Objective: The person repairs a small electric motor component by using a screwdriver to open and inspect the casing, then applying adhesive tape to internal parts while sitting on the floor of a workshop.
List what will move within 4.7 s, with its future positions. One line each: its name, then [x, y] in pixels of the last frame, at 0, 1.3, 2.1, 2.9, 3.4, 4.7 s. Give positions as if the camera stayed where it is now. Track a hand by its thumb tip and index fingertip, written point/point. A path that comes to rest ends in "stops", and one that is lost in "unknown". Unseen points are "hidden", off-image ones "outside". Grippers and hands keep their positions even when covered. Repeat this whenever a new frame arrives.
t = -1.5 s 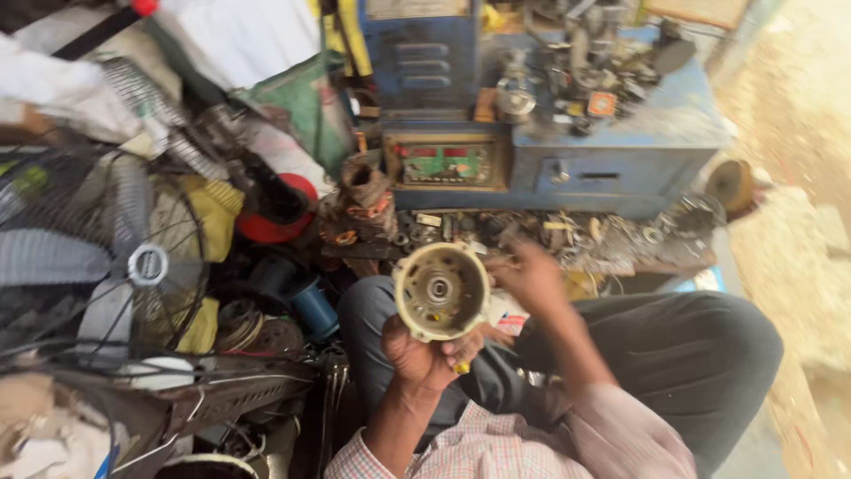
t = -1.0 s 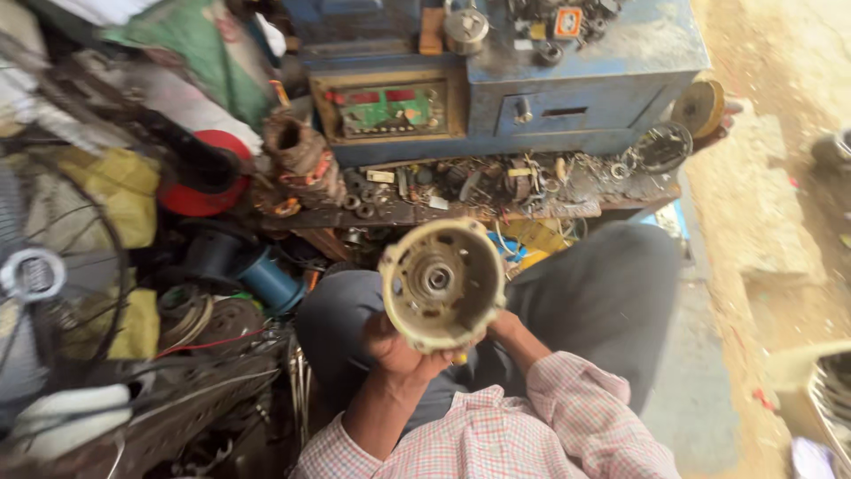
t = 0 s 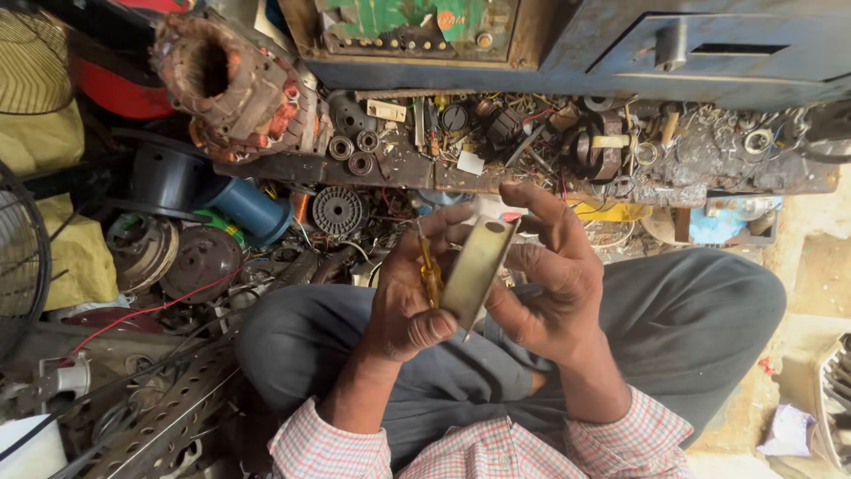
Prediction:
cream round motor end cover: [476, 270] [480, 236] [555, 228] [530, 221] [529, 219] [522, 219]
yellow-handled screwdriver: [428, 266] [449, 294] [399, 218] [482, 229] [491, 221] [470, 228]
left hand: [447, 326]/[467, 204] [412, 236]/[462, 233] [419, 212]/[397, 168] [485, 246]/[474, 220] [484, 241]/[478, 219] [471, 241]/[462, 222]
right hand: [480, 276]/[490, 248] [485, 278]/[502, 184] [637, 188]/[537, 160] [581, 217]/[516, 158] [578, 212]/[517, 155] [529, 228]/[506, 174]

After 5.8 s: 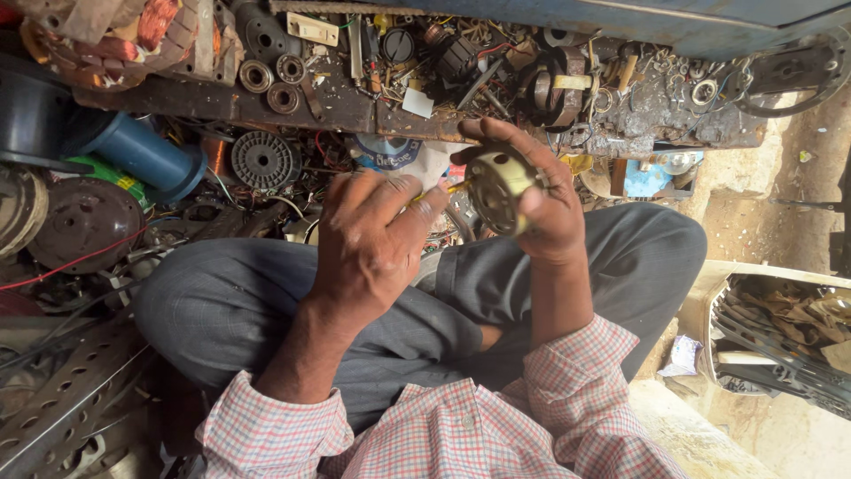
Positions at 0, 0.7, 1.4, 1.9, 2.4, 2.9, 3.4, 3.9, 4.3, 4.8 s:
cream round motor end cover: [504, 193] [482, 151] [506, 193] [455, 261] [474, 188] [514, 194] [581, 168] [563, 159] [553, 163] [527, 172]
yellow-handled screwdriver: [441, 194] [429, 198] [430, 210] [353, 242] [387, 229] [433, 234] [429, 208] [462, 224] [460, 218] [470, 204]
left hand: [436, 211]/[441, 192] [439, 206]/[430, 183] [444, 214]/[437, 194] [391, 247]/[403, 224] [392, 242]/[411, 217] [458, 249]/[455, 225] [453, 217]/[443, 196] [466, 234]/[464, 208] [462, 230]/[461, 202] [444, 223]/[452, 205]
right hand: [528, 198]/[488, 120] [502, 188]/[506, 131] [577, 190]/[560, 130] [598, 188]/[561, 121] [579, 196]/[546, 121] [579, 273]/[532, 121] [666, 178]/[570, 102] [646, 156]/[543, 105] [635, 161]/[537, 105] [561, 191]/[518, 105]

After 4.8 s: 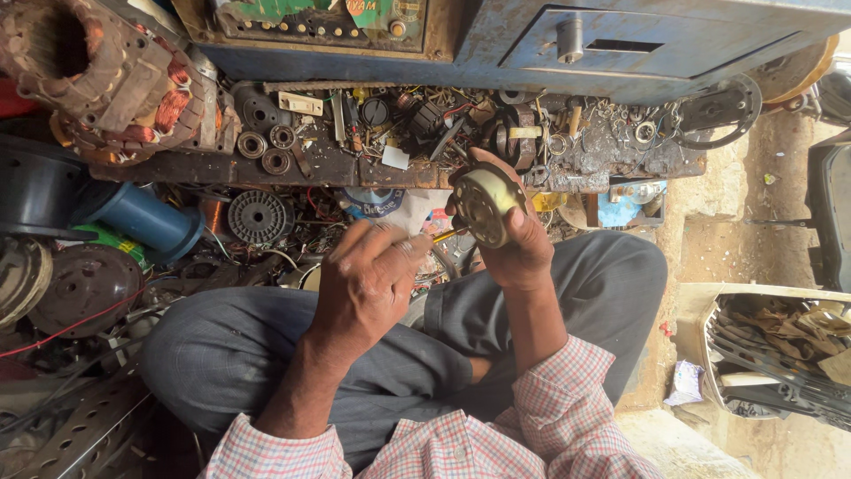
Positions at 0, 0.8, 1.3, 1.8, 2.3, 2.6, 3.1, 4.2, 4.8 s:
cream round motor end cover: [488, 206] [480, 201] [488, 196] [480, 202] [474, 206] [473, 209] [468, 220] [419, 228] [374, 212]
yellow-handled screwdriver: [440, 238] [439, 235] [434, 233] [398, 224] [395, 227] [398, 227] [395, 238] [384, 240] [367, 286]
left hand: [419, 257]/[424, 240] [428, 259]/[426, 239] [418, 250]/[423, 229] [403, 231]/[392, 216] [402, 230]/[391, 218] [400, 233]/[390, 218] [403, 246]/[392, 228] [448, 283]/[393, 186] [315, 240]/[365, 209]
right hand: [515, 220]/[476, 151] [499, 212]/[473, 147] [534, 187]/[474, 153] [536, 186]/[451, 164] [526, 197]/[445, 162] [518, 205]/[448, 161] [488, 229]/[446, 170] [468, 221]/[416, 179] [640, 128]/[644, 119]

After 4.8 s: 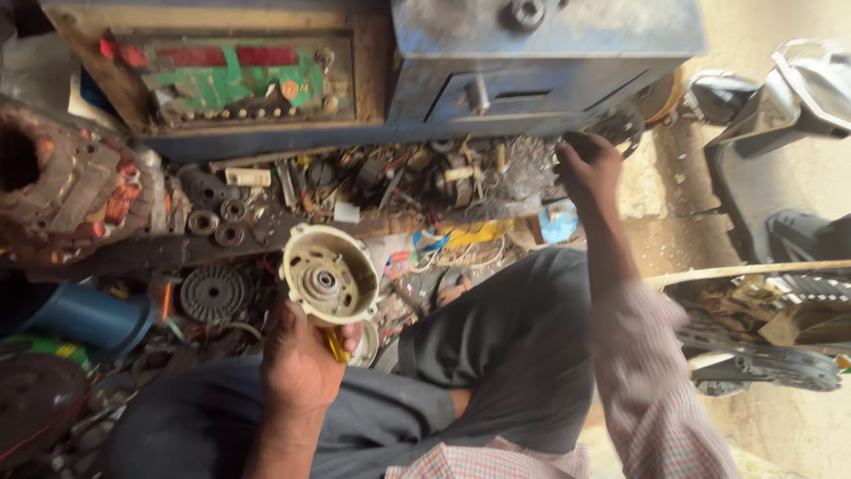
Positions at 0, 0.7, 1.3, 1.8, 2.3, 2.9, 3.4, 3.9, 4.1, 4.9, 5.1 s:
cream round motor end cover: [330, 275] [337, 285] [343, 285] [372, 309] [387, 308] [404, 313] [393, 310] [391, 309] [387, 311] [397, 298] [397, 297]
yellow-handled screwdriver: [336, 346] [338, 350] [353, 352] hidden hidden hidden hidden hidden hidden [386, 348] [385, 348]
small metal fastener: hidden hidden hidden [404, 284] [417, 296] [418, 292] [423, 284] [424, 285] [421, 286] [397, 298] [399, 296]
left hand: [277, 315]/[322, 274] [309, 315]/[328, 265] [298, 315]/[332, 276] [319, 345]/[358, 274] [332, 326]/[380, 268] [364, 333]/[403, 272] [333, 319]/[384, 287] [331, 322]/[376, 290] [328, 324]/[373, 292] [372, 325]/[389, 262] [372, 328]/[393, 263]
right hand: [559, 144]/[562, 135] [541, 144]/[549, 141] [546, 152]/[566, 123] [415, 297]/[421, 273] [417, 306]/[429, 280] [413, 310]/[419, 285] [425, 297]/[434, 280] [426, 295]/[430, 281] [424, 294]/[430, 278] [398, 315]/[405, 287] [400, 317]/[406, 284]

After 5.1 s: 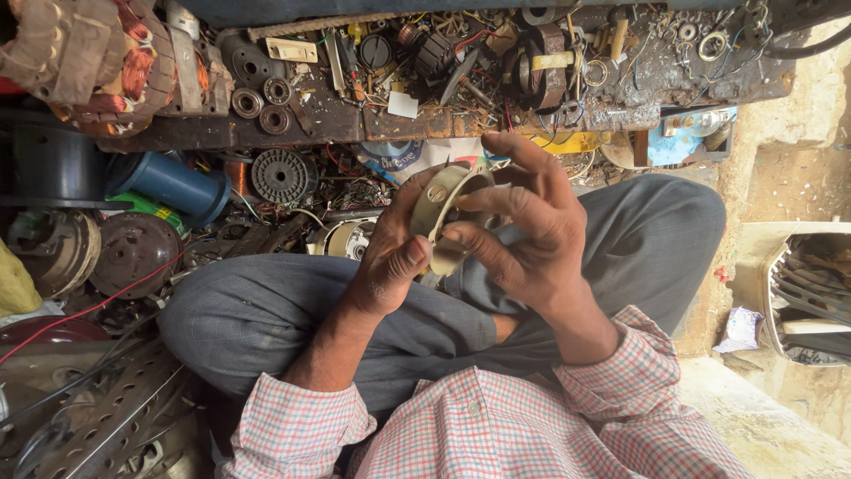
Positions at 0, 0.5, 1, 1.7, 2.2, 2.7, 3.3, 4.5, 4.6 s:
cream round motor end cover: [449, 213] [444, 212] [431, 192] [448, 182] [442, 187] [443, 189] [496, 142] [458, 163] [458, 163]
yellow-handled screwdriver: [424, 269] [421, 268] [396, 235] [363, 192] [368, 189] [370, 191] [453, 187] [429, 195] [429, 195]
left hand: [414, 245]/[452, 171] [412, 239]/[447, 170] [429, 229]/[428, 154] [420, 199]/[378, 149] [420, 197]/[402, 154] [421, 199]/[404, 156] [446, 211]/[442, 173] [430, 204]/[426, 191] [433, 206]/[427, 192]
right hand: [448, 238]/[463, 200] [450, 225]/[456, 204] [445, 220]/[447, 198] [473, 188]/[447, 161] [492, 180]/[444, 163] [488, 183]/[443, 165] [521, 157]/[502, 138] [455, 190]/[463, 163] [456, 190]/[463, 163]

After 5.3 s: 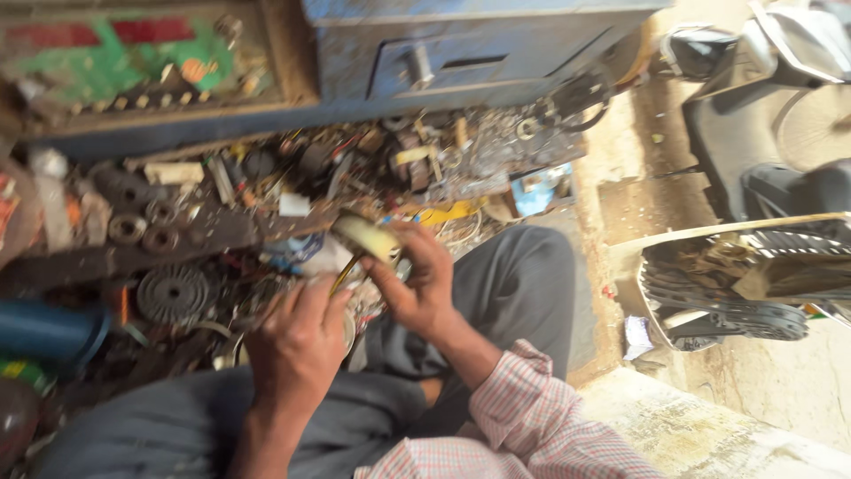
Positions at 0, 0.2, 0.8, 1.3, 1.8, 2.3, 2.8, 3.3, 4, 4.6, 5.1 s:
cream round motor end cover: [367, 239] [365, 242] [371, 251] [364, 250] [374, 267] [388, 285] [388, 291] [392, 292] [383, 292] stops
yellow-handled screwdriver: [342, 278] [345, 270] [341, 281] [312, 301] [323, 309] [334, 318] hidden hidden hidden hidden hidden
left hand: [347, 290]/[334, 281] [342, 291]/[331, 279] [345, 296]/[329, 277] [321, 301]/[324, 283] [355, 294]/[364, 292] [370, 305]/[376, 287] [361, 303]/[378, 294] [364, 313]/[380, 292] [369, 308]/[369, 299] [351, 304]/[354, 298] [351, 309]/[363, 304]
right hand: [368, 259]/[378, 237] [365, 267]/[373, 245] [366, 277]/[371, 249] [482, 234]/[442, 197] [446, 270]/[412, 206] [400, 291]/[395, 270] [399, 290]/[399, 267] [399, 300]/[397, 276] [387, 309]/[383, 282] [388, 286]/[392, 275] [397, 286]/[393, 278]

